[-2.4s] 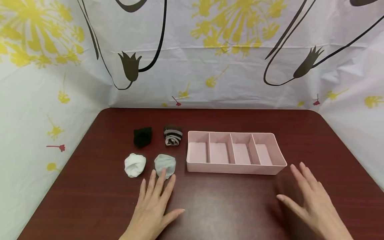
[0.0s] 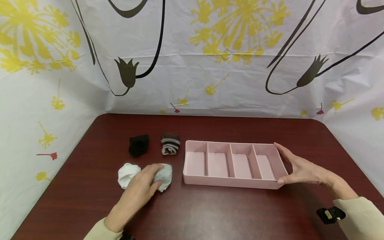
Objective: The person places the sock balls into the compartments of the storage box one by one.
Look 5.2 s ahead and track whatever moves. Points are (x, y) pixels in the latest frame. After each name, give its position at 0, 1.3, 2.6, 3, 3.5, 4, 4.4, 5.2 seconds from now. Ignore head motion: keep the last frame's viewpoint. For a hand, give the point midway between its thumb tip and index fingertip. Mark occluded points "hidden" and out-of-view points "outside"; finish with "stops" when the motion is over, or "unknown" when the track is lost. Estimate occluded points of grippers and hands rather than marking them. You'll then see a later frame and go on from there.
light grey sock ball: (163, 177) (201, 164) (196, 160) stops
white sock ball: (128, 175) (128, 175) (128, 175) (128, 175) (132, 176) (131, 177) (137, 176) (192, 161)
left hand: (165, 174) (203, 161) (189, 158) (145, 165) (138, 173) (135, 176) (140, 173) (194, 156)

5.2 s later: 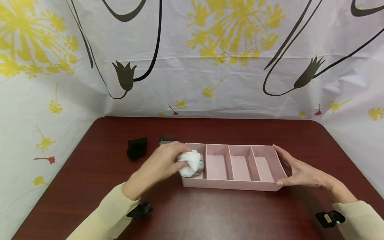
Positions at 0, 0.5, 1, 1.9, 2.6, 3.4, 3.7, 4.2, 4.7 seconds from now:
white sock ball: (190, 163) (219, 162) (222, 166) (223, 169) (216, 165) stops
brown striped sock ball: (167, 141) (167, 141) (167, 141) (167, 141) (167, 141) (170, 147) (170, 147) (170, 146) (192, 142)
left hand: (192, 158) (223, 158) (225, 162) (227, 165) (182, 144) (174, 144) (174, 145) (171, 144) (192, 141)

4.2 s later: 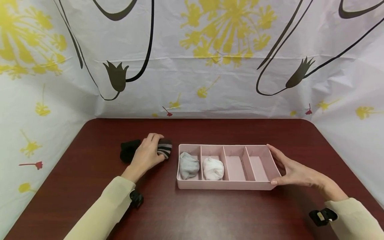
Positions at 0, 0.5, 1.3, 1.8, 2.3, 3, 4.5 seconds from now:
brown striped sock ball: (164, 148) (186, 144) (243, 163) (242, 168) (242, 170) (239, 169) (237, 168)
left hand: (166, 146) (187, 142) (244, 159) (242, 165) (240, 168) (244, 167) (144, 143)

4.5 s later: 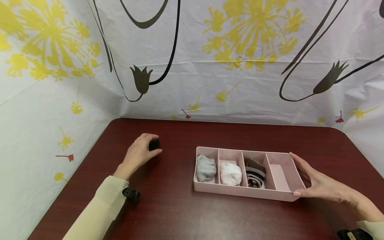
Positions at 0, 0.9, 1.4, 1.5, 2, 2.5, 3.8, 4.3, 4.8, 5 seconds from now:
black sock ball: (153, 145) (152, 148) (153, 149) (154, 148) (175, 143) (219, 150) (286, 167) (287, 171) (288, 174) (288, 175)
left hand: (163, 144) (157, 147) (156, 146) (158, 146) (179, 140) (222, 146) (283, 163) (286, 166) (286, 168) (287, 169)

